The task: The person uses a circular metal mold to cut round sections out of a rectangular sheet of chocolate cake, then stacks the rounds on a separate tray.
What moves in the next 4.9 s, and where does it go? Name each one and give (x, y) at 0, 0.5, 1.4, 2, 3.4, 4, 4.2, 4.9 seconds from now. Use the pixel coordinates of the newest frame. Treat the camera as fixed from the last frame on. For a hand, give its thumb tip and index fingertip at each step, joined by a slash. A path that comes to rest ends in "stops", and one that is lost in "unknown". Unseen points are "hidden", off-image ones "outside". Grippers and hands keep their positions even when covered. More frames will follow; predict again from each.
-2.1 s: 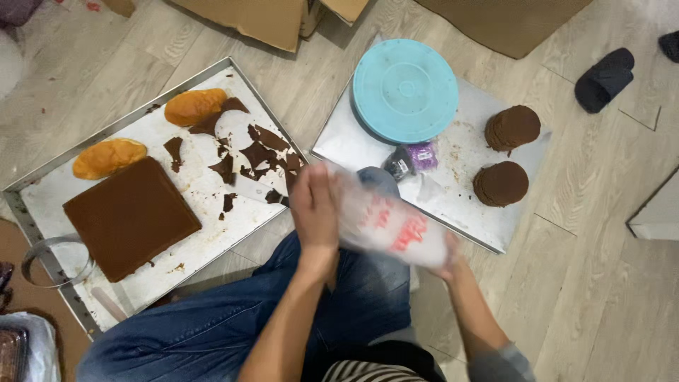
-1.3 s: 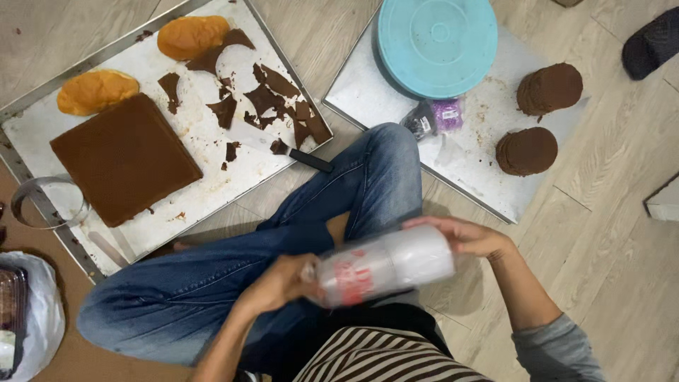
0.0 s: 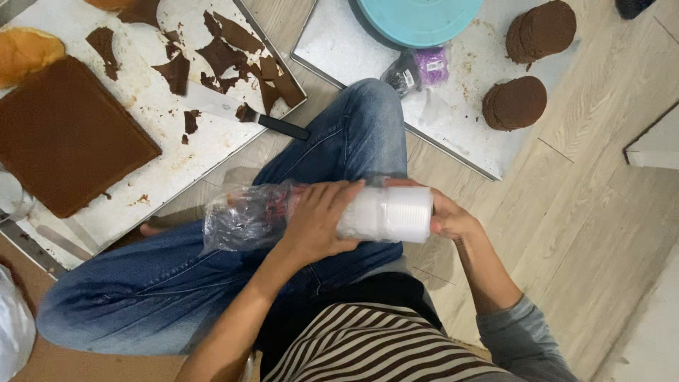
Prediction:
plastic sleeve of stacked containers: (318, 215) (306, 209) (304, 207) (302, 208) (296, 206) (295, 201) stops
stack of square plastic lids: (408, 214) (407, 211) (396, 206) (402, 210) (417, 201) (469, 202) (449, 194) (425, 188)
left hand: (362, 240)/(363, 183) (345, 225)/(332, 164) (356, 224)/(350, 165) (354, 229)/(354, 170) (346, 234)/(328, 170) (334, 224)/(319, 168) (328, 229)/(316, 172) (327, 225)/(314, 169)
right hand: (438, 237)/(388, 186) (424, 240)/(400, 180) (423, 201)/(388, 184) (418, 220)/(390, 173) (437, 191)/(411, 151) (477, 200)/(448, 163) (451, 186)/(450, 185) (414, 206)/(442, 167)

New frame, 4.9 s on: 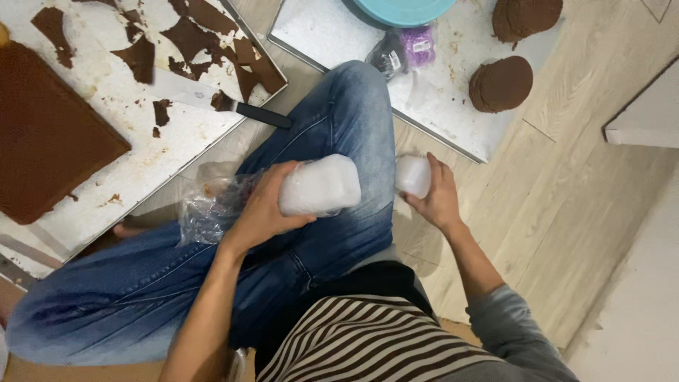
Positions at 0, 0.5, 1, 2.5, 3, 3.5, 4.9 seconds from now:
plastic sleeve of stacked containers: (281, 196) (282, 196) (281, 196) (272, 201) (264, 198) (270, 202) (264, 207)
stack of square plastic lids: (413, 176) (404, 175) (412, 146) stops
single clear plastic lid: hidden hidden hidden (323, 143) (256, 78) stops
left hand: (315, 221)/(300, 163) (317, 219)/(301, 163) (316, 219)/(301, 162) (302, 228)/(287, 171) (323, 229)/(298, 156) (306, 224)/(289, 171) (290, 232)/(278, 173)
right hand: (403, 195)/(430, 154) (389, 193)/(417, 151) (413, 166)/(417, 126) (354, 213)/(351, 141) (406, 167)/(411, 111) (374, 176)/(388, 116) (373, 182)/(346, 124)

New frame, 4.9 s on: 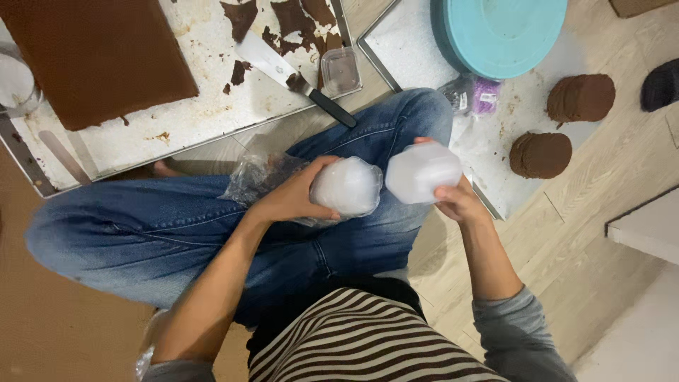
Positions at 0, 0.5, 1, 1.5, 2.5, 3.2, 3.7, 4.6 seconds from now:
plastic sleeve of stacked containers: (320, 188) (316, 178) (315, 179) (290, 198) (296, 188) (325, 190) (389, 171) outside
short stack of translucent plastic containers: (422, 174) (519, 165) (462, 218) stops
single clear plastic lid: (339, 70) (339, 70) (339, 70) (342, 71) (505, 235) (472, 225) hidden hidden
left hand: (340, 219)/(341, 161) (337, 208)/(330, 148) (334, 211)/(330, 152) (304, 242)/(284, 163) (299, 225)/(295, 173) (332, 221)/(329, 159) (406, 214)/(398, 127) (283, 136)/(277, 114)
right hand: (438, 196)/(420, 137) (526, 178)/(538, 136) (440, 225)/(494, 205) (352, 65)/(353, 44) (505, 232)/(509, 225) (458, 225)/(479, 231) (448, 194)/(411, 156) outside

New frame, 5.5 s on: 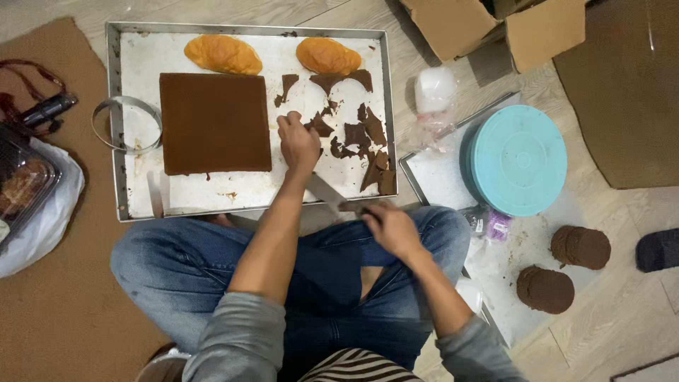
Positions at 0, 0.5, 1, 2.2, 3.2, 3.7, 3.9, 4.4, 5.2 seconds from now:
black-handled metal spatula: (345, 204) (367, 153) (309, 163) (346, 179) (400, 168) (372, 190) (375, 142) (383, 170) (352, 167)
chocolate cake scraps: (352, 129) (362, 122) (365, 124) (365, 124) (363, 123) (361, 113) (363, 102) (356, 104) (350, 101)
left hand: (310, 132)/(298, 119) (295, 150)/(290, 138) (290, 114)/(284, 104) (299, 187)/(297, 177) (305, 198)/(305, 189) (309, 199)/(309, 190) (307, 198)/(308, 191) (312, 200)/(312, 192) (313, 209)/(313, 198)
right hand: (364, 217)/(365, 209) (366, 160)/(367, 149) (321, 177)/(321, 164) (356, 194)/(360, 192) (414, 181)/(417, 180) (383, 204)/(387, 206) (377, 153)/(382, 158) (394, 178)/(401, 181) (370, 179)/(373, 179)

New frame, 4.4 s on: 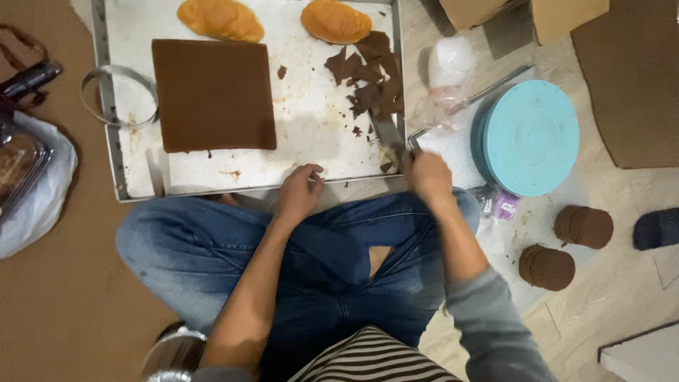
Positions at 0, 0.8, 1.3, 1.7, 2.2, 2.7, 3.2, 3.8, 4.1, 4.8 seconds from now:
black-handled metal spatula: (397, 149) (365, 144) (354, 160) (374, 147) (376, 148) (395, 144) stops
white plastic knife: (155, 173) (155, 173) (155, 173) (155, 173) (162, 184) (97, 233) (114, 233) hidden hidden (115, 242)
circular metal ring mold: (119, 97) (119, 97) (119, 97) (119, 97) (119, 97) (119, 97) (119, 97) (149, 106) (143, 104) outside
large rimmed metal baking tray with cake sheet: (249, 90) (249, 90) (249, 90) (249, 90) (249, 90) (249, 90) (249, 90) (249, 90) (281, 91) (337, 104)
left hand: (322, 180)/(321, 172) (322, 189)/(322, 178) (299, 174)/(298, 166) (119, 181)/(107, 176) (173, 179)/(155, 181) (105, 226)/(89, 228) (128, 241)/(106, 240) (124, 102)/(101, 109) (116, 114)/(115, 116) outside
right hand: (407, 157)/(413, 160) (382, 159)/(384, 158) (371, 176)/(372, 170) (387, 163)/(396, 155) (392, 165)/(397, 155) (353, 170)/(362, 189) (339, 183)/(332, 181) (365, 121)/(389, 90) (316, 189)/(309, 179) (308, 197)/(309, 190)

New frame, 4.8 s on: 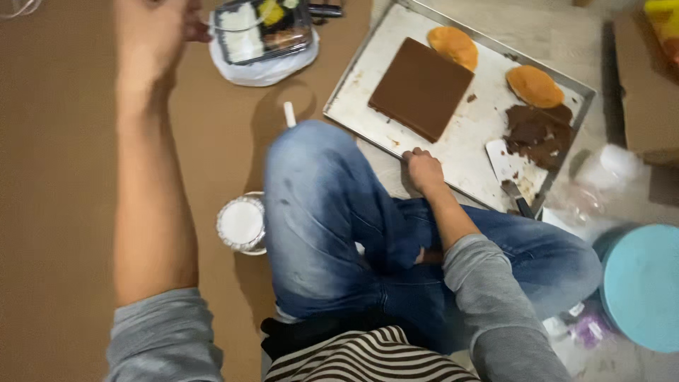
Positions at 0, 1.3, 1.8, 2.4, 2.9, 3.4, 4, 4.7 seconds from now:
circular metal ring mold: (236, 15) (379, 82) (377, 77) stops
large rimmed metal baking tray with cake sheet: (462, 106) (426, 143) stops
left hand: outside (366, 86)/(364, 88) (359, 85)/(361, 87) (360, 85)/(360, 87) (359, 86)/(360, 82) (360, 82)/(367, 76) stops
right hand: (404, 162)/(406, 162) (393, 89)/(394, 83) (393, 88)/(393, 86) (394, 91)/(395, 89) (394, 94)/(394, 92) (394, 91)/(399, 85) (395, 98)/(395, 93) (393, 97)/(395, 86)

